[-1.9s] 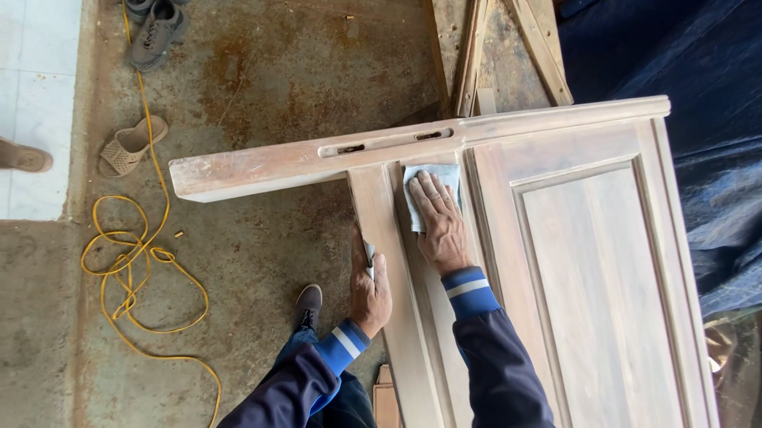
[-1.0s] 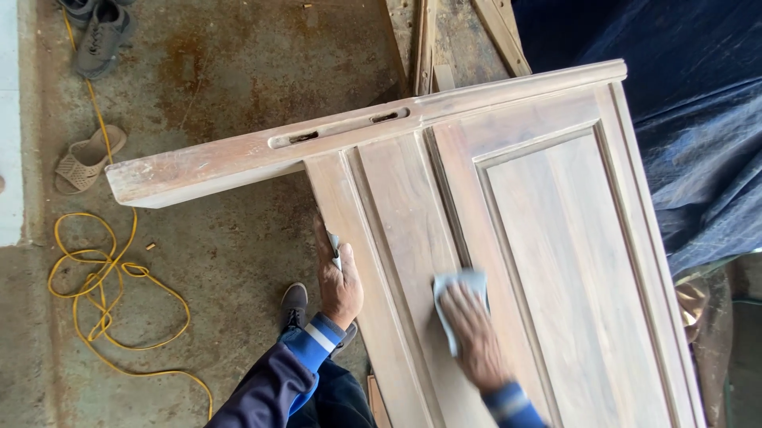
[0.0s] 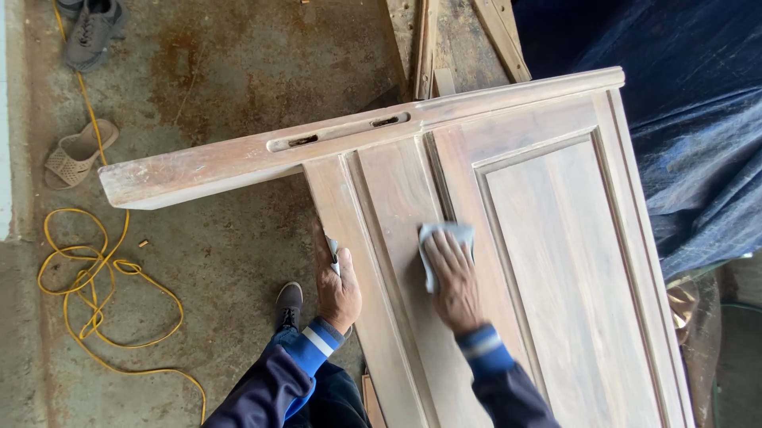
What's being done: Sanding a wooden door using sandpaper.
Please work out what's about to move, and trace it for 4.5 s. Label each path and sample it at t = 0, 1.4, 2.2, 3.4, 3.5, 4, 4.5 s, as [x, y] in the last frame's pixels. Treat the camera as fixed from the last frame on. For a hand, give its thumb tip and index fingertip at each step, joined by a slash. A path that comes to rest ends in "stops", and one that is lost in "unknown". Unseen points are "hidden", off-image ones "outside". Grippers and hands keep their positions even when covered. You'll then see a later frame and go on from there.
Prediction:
folded grey-blue sandpaper: [333, 256] [416, 186] [416, 178] [425, 179] [424, 181] [422, 182] [415, 178]
folded light blue sandpaper: [445, 252] outside [441, 313] [440, 374] [453, 420] outside [453, 367]
left hand: [343, 248]/[314, 223] [425, 226]/[443, 183] [428, 216]/[443, 177] [433, 215]/[448, 177] [435, 216]/[449, 178] [433, 217]/[449, 179] [426, 211]/[437, 173]
right hand: [438, 270]/[428, 237] outside [426, 333]/[449, 301] [421, 401]/[457, 368] outside/[464, 407] outside/[488, 427] [429, 392]/[466, 362]

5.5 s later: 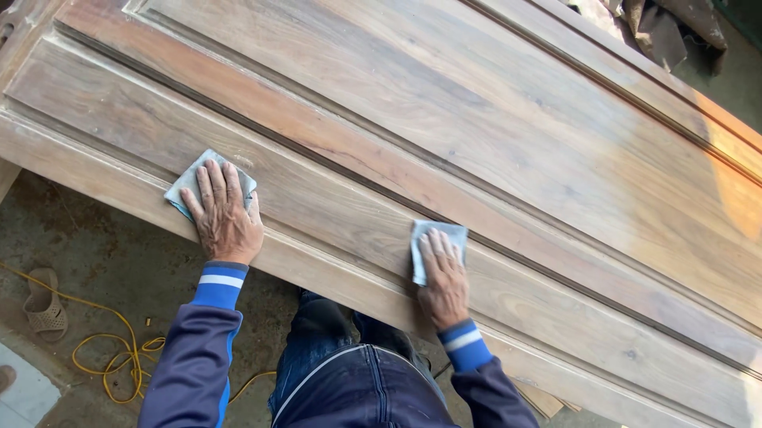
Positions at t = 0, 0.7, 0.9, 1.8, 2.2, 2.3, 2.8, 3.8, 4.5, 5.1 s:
folded grey-blue sandpaper: [211, 187] [216, 174] [217, 169] [214, 172] [214, 172] [215, 170] [213, 179] [351, 194] [279, 172] [159, 181]
folded light blue sandpaper: [438, 250] [445, 267] [449, 267] [515, 287] [380, 233] [445, 243] [436, 253] [564, 294] [630, 330] [448, 336]
left hand: [256, 196]/[225, 163] [259, 191]/[236, 155] [259, 190]/[239, 154] [254, 191]/[236, 156] [254, 187]/[233, 156] [252, 187]/[233, 157] [246, 192]/[228, 159] [375, 229]/[374, 188] [311, 196]/[296, 156] [207, 195]/[177, 162]
right hand: [438, 281]/[426, 238] [435, 284]/[432, 248] [432, 285]/[442, 253] [492, 294]/[504, 270] [379, 264]/[381, 219] [440, 272]/[444, 232] [445, 280]/[449, 241] [546, 307]/[555, 281] [606, 331]/[614, 313] [438, 358]/[426, 329]

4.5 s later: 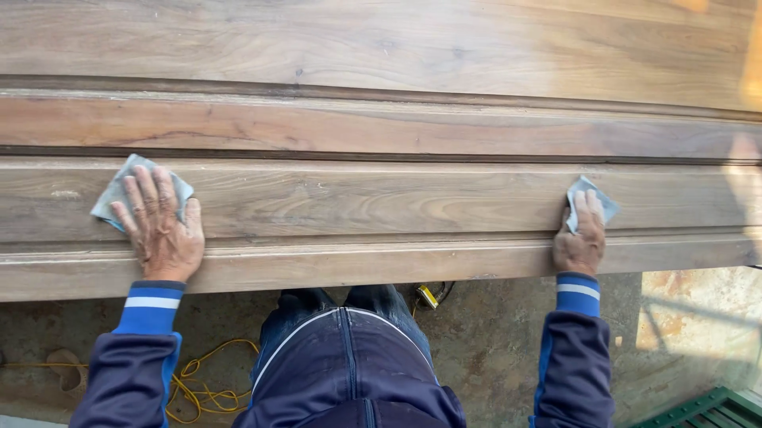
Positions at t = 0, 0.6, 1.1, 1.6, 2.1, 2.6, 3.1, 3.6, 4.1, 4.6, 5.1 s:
folded grey-blue sandpaper: [142, 193] [3, 260] outside outside outside outside outside outside outside outside outside
folded light blue sandpaper: [589, 204] [394, 288] [389, 283] [241, 298] [94, 291] [1, 290] [6, 284] outside [80, 238] [57, 238] [46, 237]
left hand: [196, 202]/[155, 167] [75, 250]/[14, 231] [24, 275]/outside outside outside outside outside outside outside outside outside
right hand: [565, 214]/[569, 193] [394, 312]/[368, 290] [394, 307]/[355, 288] [255, 314]/[201, 302] [127, 307]/[62, 301] [32, 307]/outside [39, 300]/outside outside [102, 269]/[54, 237] [82, 278]/[28, 236] [65, 267]/[23, 235]

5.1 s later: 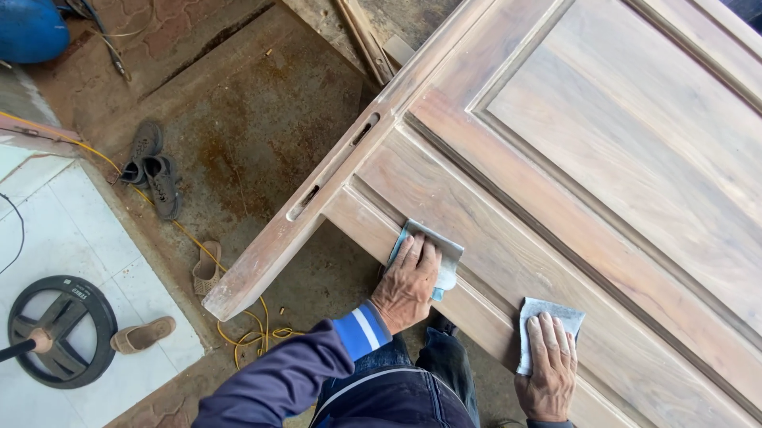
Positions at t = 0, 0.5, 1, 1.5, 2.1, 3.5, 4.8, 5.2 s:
folded grey-blue sandpaper: [426, 257] [426, 257] [451, 275] [513, 332] [562, 385] [527, 342] [565, 380] [456, 285]
folded light blue sandpaper: [550, 333] [550, 337] [548, 336] [593, 370] [620, 395] outside outside outside
left hand: [425, 272]/[429, 249] [428, 271]/[423, 242] [444, 278]/[440, 258] [499, 330]/[496, 306] [546, 376]/[550, 362] [537, 364]/[535, 348] [552, 384]/[575, 375] [438, 291]/[468, 282]
right hand: [530, 351]/[534, 319] [530, 350]/[534, 321] [527, 354]/[530, 323] [568, 380]/[579, 355] [600, 408]/[610, 380] outside outside outside

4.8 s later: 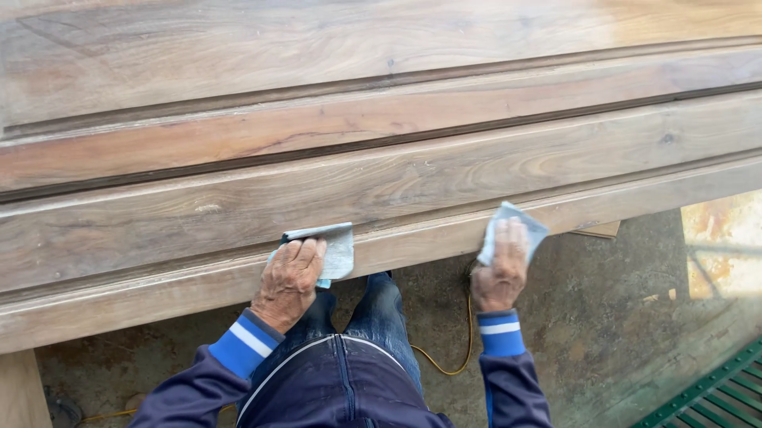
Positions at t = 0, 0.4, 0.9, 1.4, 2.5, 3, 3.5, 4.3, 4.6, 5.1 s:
folded grey-blue sandpaper: [318, 252] [150, 274] [113, 264] [21, 266] outside [52, 305] [32, 276] [45, 265] [34, 290] [40, 212]
folded light blue sandpaper: [512, 233] [449, 239] [321, 266] [187, 295] [38, 325] [95, 284] [114, 264] [112, 264] [107, 266] [107, 272]
left hand: [310, 266]/[320, 241] [141, 295]/[154, 262] [86, 286]/[102, 262] [3, 287]/[15, 272] outside [71, 309]/[23, 298] [55, 276]/[8, 277] [58, 278]/[39, 277] [59, 295]/[15, 295] [53, 220]/[34, 216]
right hand: [481, 249]/[488, 224] [431, 260]/[430, 234] [325, 283]/[302, 257] [215, 309]/[162, 295] [77, 336]/[12, 349] [131, 302]/[75, 302] [150, 283]/[94, 282] [152, 281]/[94, 281] [149, 282]/[90, 285] [152, 286]/[81, 287]

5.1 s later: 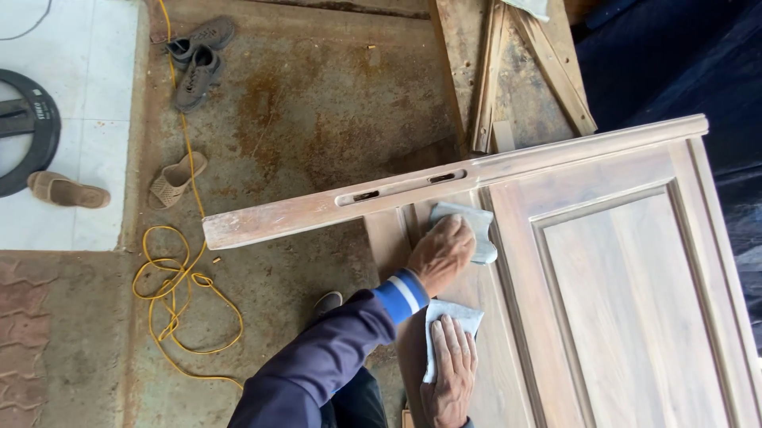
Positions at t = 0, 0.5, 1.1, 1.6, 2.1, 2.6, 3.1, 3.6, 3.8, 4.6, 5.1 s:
folded grey-blue sandpaper: [464, 232] [445, 213] [466, 200] [441, 212] [412, 346] [407, 346] [401, 357] [398, 359] [400, 361] [391, 361] [392, 358]
folded light blue sandpaper: [451, 336] [456, 343] [461, 335] [464, 340] [465, 258] [468, 282] [472, 305] [484, 375] [452, 273] [475, 216] [474, 218]
left hand: [458, 239]/[460, 226] [451, 225]/[457, 202] [461, 223]/[462, 200] [438, 228]/[447, 208] [410, 362]/[422, 338] [405, 365]/[422, 336] [396, 374]/[414, 349] [388, 372]/[411, 352] [388, 376]/[411, 354] [379, 375]/[406, 355] [385, 380]/[409, 356]
right hand: [438, 366]/[440, 322] [443, 358]/[445, 326] [442, 364]/[447, 322] [450, 365]/[454, 325] [454, 283]/[450, 247] [450, 300]/[451, 266] [451, 324]/[447, 288] [465, 388]/[459, 353] [437, 293]/[431, 261] [459, 237]/[465, 199] [453, 234]/[467, 202]

